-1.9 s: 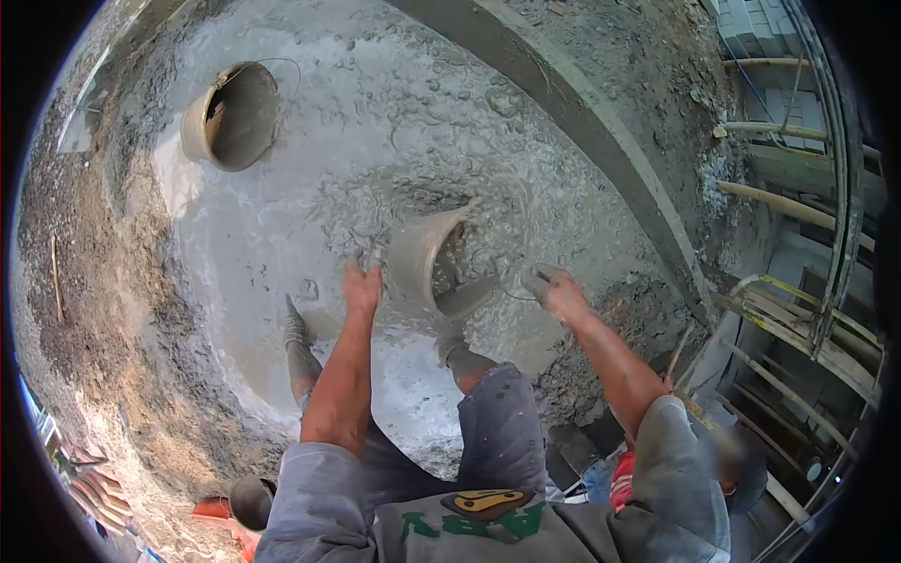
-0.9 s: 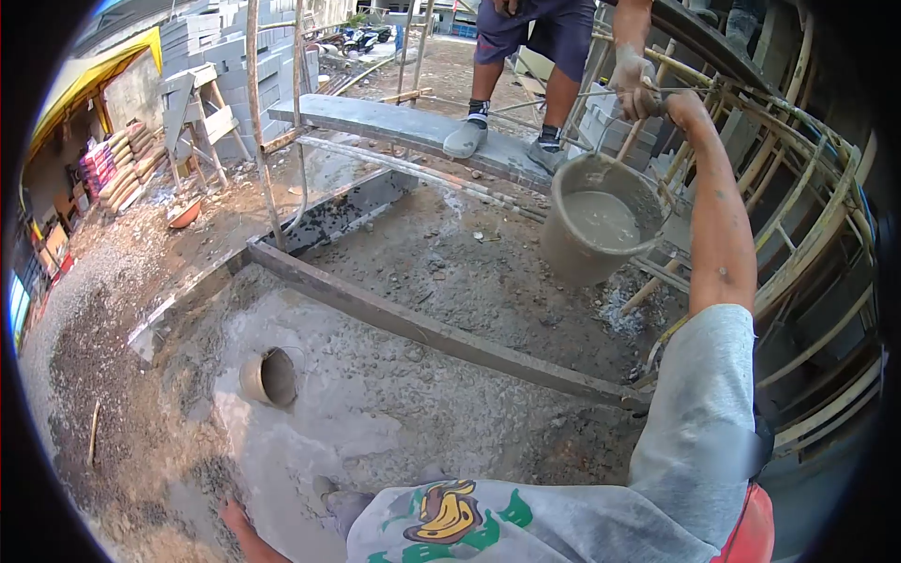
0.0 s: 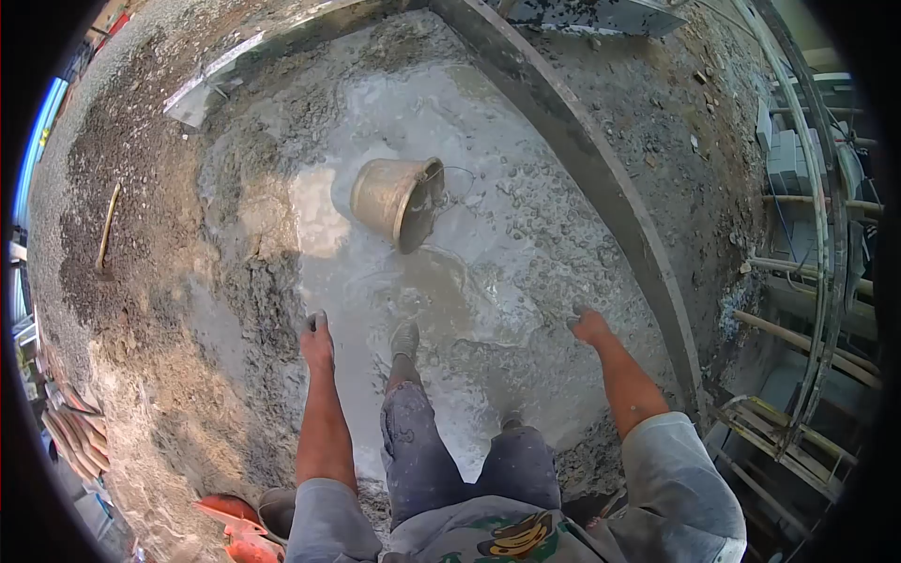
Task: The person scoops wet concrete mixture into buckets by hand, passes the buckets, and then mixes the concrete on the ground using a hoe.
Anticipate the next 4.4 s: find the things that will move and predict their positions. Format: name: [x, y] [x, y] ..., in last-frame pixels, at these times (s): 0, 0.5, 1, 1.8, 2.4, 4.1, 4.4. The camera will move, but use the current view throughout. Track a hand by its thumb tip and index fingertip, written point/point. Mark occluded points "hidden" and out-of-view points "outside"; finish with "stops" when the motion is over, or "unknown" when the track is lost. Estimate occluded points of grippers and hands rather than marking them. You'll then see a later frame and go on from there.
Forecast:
orange cement-stained bucket: [397, 201] [397, 209] [375, 253] [539, 274] [635, 348] hidden hidden
left hand: [321, 312]/[319, 317] [360, 185]/[353, 195] [333, 255]/[327, 266] [510, 270]/[498, 267] [616, 333]/[599, 329] [571, 153]/[555, 159] [698, 202]/[686, 186]
right hand: [571, 323]/[578, 312] [457, 199]/[467, 206] [429, 222]/[435, 223] [604, 315]/[597, 318] [689, 384]/[684, 390] unknown

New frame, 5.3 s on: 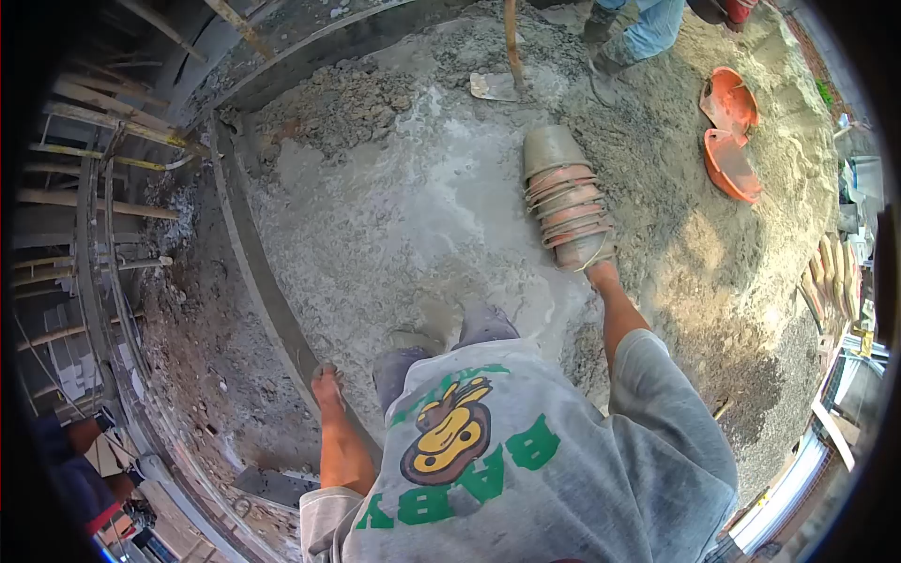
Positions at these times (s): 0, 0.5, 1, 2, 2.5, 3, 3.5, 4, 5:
wooden-handled hoe: [512, 49] [512, 49] [512, 49] [503, 41] [472, 129] [339, 143] [343, 172] [364, 215] [356, 182]
left hand: [326, 362]/[331, 364] [339, 329]/[342, 329] [312, 365]/[315, 367] [373, 105]/[375, 116] [431, 130]/[425, 127] [354, 160]/[364, 168] [350, 197]/[357, 202] [369, 253]/[374, 259] [365, 224]/[373, 228]
right hand: [587, 270]/[591, 270] [556, 336]/[559, 338] [560, 352]/[562, 351] outside [458, 100]/[458, 102] [311, 140]/[315, 139] [309, 168]/[315, 163] [323, 207]/[330, 199] [323, 182]/[327, 177]

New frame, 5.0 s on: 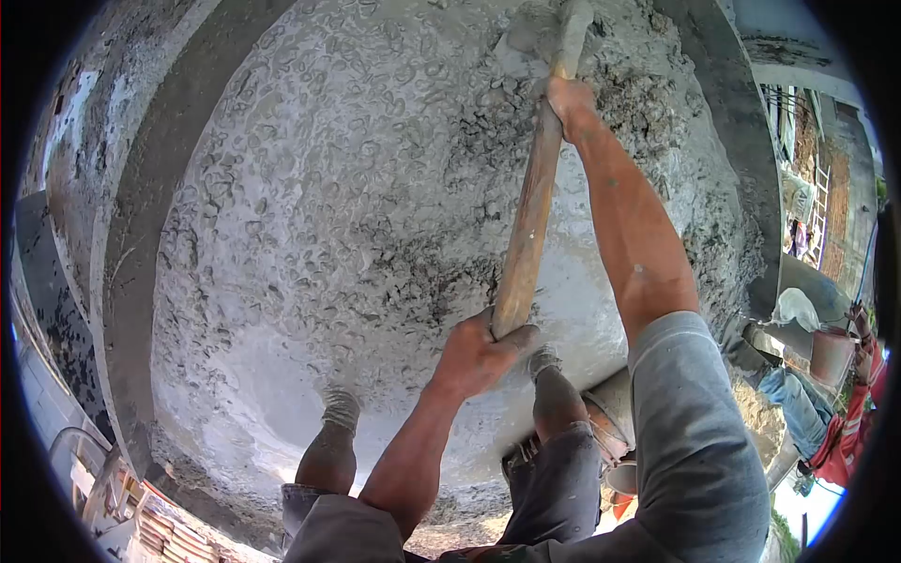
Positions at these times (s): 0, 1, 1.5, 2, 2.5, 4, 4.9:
wooden-handled hoe: [543, 155] [513, 449] [601, 198] [505, 466] [591, 99] [612, 190] [113, 361]
left hand: [529, 332]/[514, 331] outside [609, 379]/[588, 386] outside [499, 283]/[483, 297] [469, 436]/[451, 409] [214, 502]/[223, 497]
right hand: [540, 88]/[544, 91] [503, 363]/[516, 350] [572, 143]/[575, 148] [502, 391]/[501, 388] [574, 69]/[576, 75] [580, 158]/[584, 161] [240, 218]/[263, 206]

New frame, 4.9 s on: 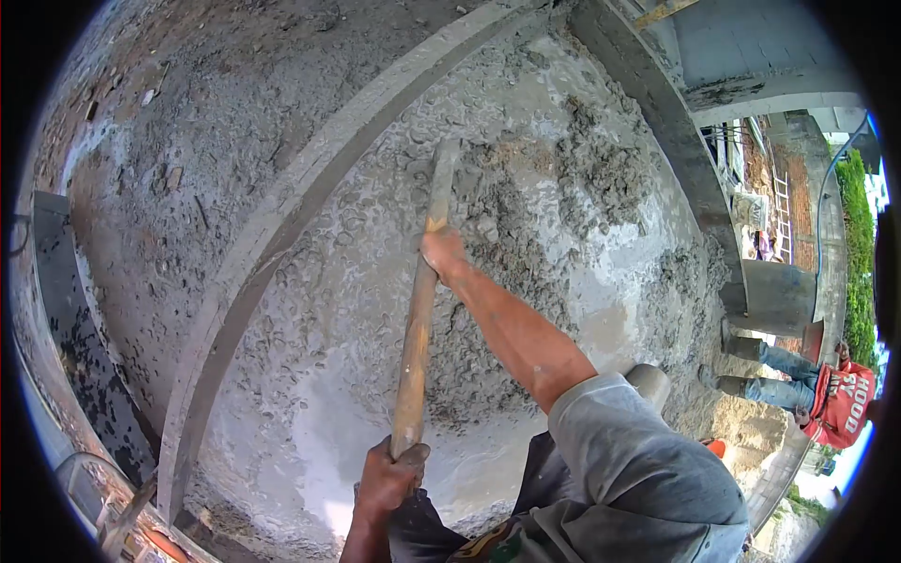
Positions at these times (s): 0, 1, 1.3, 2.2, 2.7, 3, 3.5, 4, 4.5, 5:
wooden-handled hoe: [425, 281] [528, 211] [467, 254] [573, 341] [548, 303] [540, 385] [625, 295] [567, 121] [530, 140] [438, 262]
left hand: [424, 448]/[421, 449] [509, 315]/[493, 321] [453, 389]/[448, 396] [566, 511]/[551, 506] [586, 418]/[575, 430] [562, 530]/[544, 539] [536, 483]/[507, 475] [520, 145]/[498, 158] [524, 207]/[498, 222] [448, 440]/[444, 462]
right hand: [424, 236]/[429, 233] [527, 175]/[528, 178] [468, 215]/[472, 219] [561, 330]/[562, 325] [532, 269]/[534, 272] [523, 362]/[522, 362] [619, 269]/[618, 269] [575, 116]/[571, 121] [532, 118]/[527, 122] [434, 215]/[431, 220]

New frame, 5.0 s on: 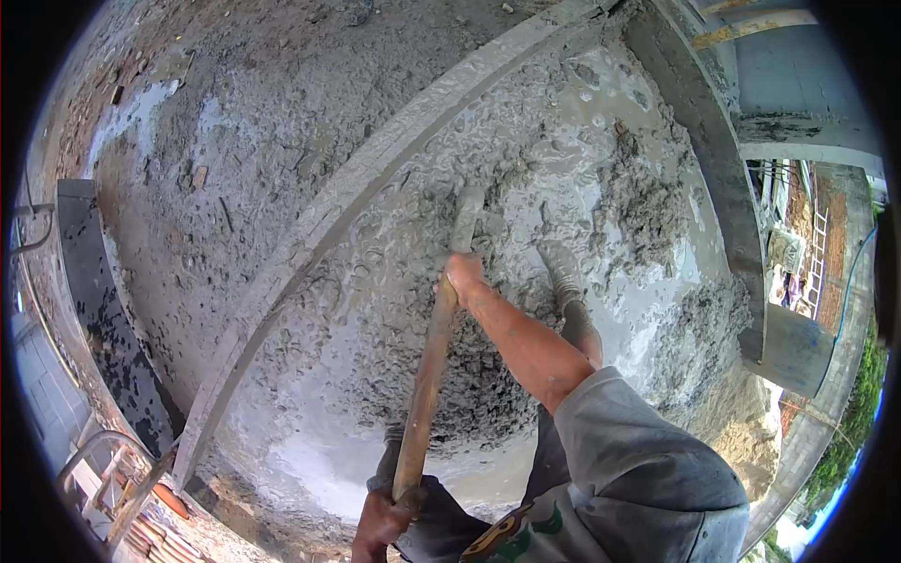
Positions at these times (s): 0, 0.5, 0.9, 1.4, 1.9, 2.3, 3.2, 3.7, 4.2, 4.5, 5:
wooden-handled hoe: [441, 327] [570, 290] [566, 124] [534, 185] [470, 402] [580, 122] [452, 418] [573, 145] [498, 320] [518, 370] [558, 170]
left hand: [419, 493]/[416, 504] [518, 457]/[493, 454] [538, 225]/[517, 224] [502, 357]/[475, 354] [445, 561]/[421, 560] [549, 240]/[525, 244] outside [546, 291]/[523, 295] [492, 479]/[469, 483] [479, 537]/[463, 533] [565, 312]/[552, 317]
right hand: [448, 262]/[446, 265] [575, 246]/[571, 248] [579, 67]/[577, 73] [539, 128]/[533, 131] [472, 350]/[468, 355] [589, 81]/[585, 85] [447, 363]/[449, 364] [575, 99]/[574, 105] [500, 264]/[496, 268] [518, 323]/[518, 324] [550, 119]/[551, 125]

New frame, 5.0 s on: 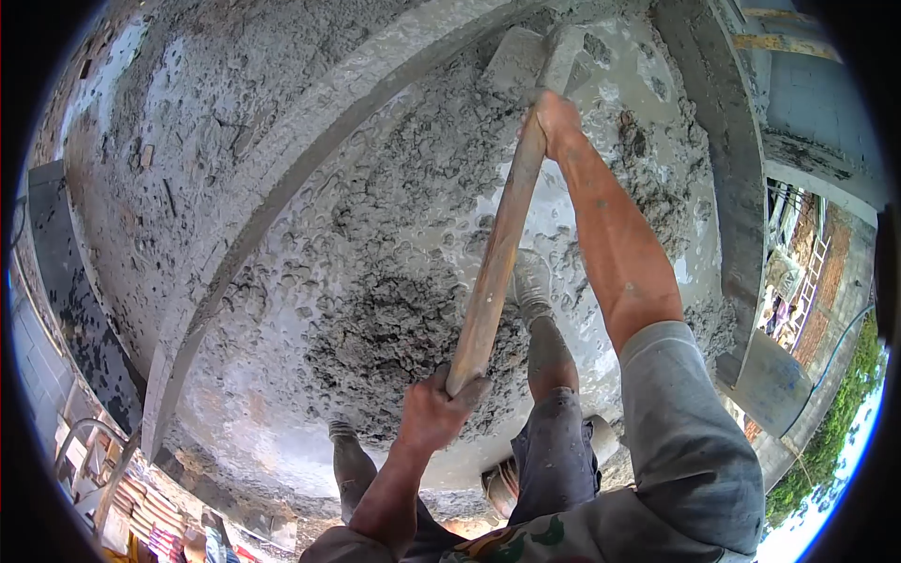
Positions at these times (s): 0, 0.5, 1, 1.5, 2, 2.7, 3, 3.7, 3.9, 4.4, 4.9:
wooden-handled hoe: [518, 190] [422, 430] [432, 216] [360, 397] [483, 342] [294, 448] [411, 477] [369, 363] [371, 440] [407, 328] [321, 432]
left hand: [486, 391]/[472, 388] outside [380, 411]/[357, 400] [354, 546]/[339, 536] [384, 504]/[365, 486] outside outside [363, 533]/[359, 527] outside [340, 494]/[321, 481] outside/[318, 561]
right hand: [526, 107]/[526, 114] [431, 378]/[433, 374] [493, 104]/[490, 110] [375, 309]/[373, 312] [520, 252]/[519, 257] [303, 375]/[308, 374] [423, 424]/[424, 423] [385, 270]/[387, 277] [378, 355]/[384, 357] [466, 206]/[463, 211] [336, 353]/[339, 355]

